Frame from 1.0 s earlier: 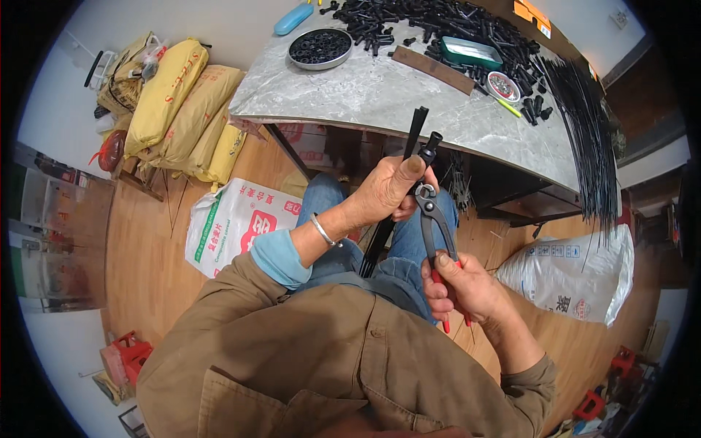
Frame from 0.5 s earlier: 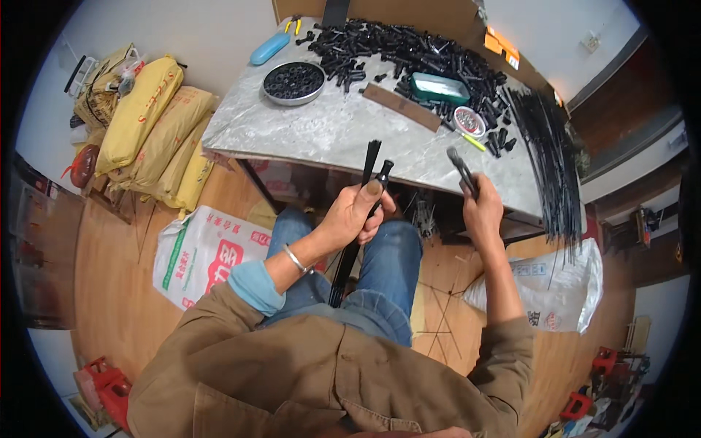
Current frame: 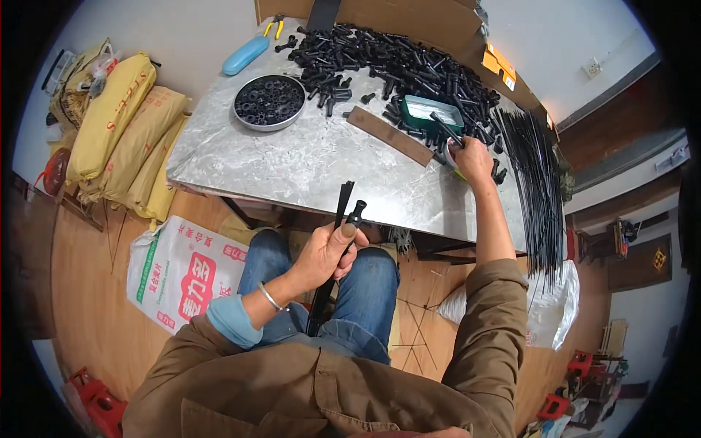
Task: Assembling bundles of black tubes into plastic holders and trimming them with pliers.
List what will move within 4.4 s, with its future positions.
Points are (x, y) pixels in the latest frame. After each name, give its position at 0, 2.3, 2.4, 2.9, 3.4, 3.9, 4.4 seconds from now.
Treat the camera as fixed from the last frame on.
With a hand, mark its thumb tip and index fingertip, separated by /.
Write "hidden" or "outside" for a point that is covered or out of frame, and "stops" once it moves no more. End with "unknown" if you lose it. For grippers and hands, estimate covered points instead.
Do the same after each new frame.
red-handled pliers: (452, 135) (395, 254) (395, 254) (403, 263) (354, 291) (373, 317) (381, 325)
bundle of black tubes with plastic holder: (333, 254) (331, 278) (330, 279) (336, 281) (319, 280) (314, 281) (322, 290)
left hand: (350, 224)/(361, 248) (352, 254)/(368, 240) (352, 255)/(368, 241) (355, 260)/(371, 249) (336, 245)/(359, 260) (323, 239)/(355, 268) (336, 251)/(366, 283)
right hand: (455, 147)/(462, 147) (369, 250)/(358, 256) (368, 251)/(359, 257) (368, 258)/(361, 262) (343, 283)/(351, 261) (368, 331)/(352, 307) (378, 335)/(359, 316)

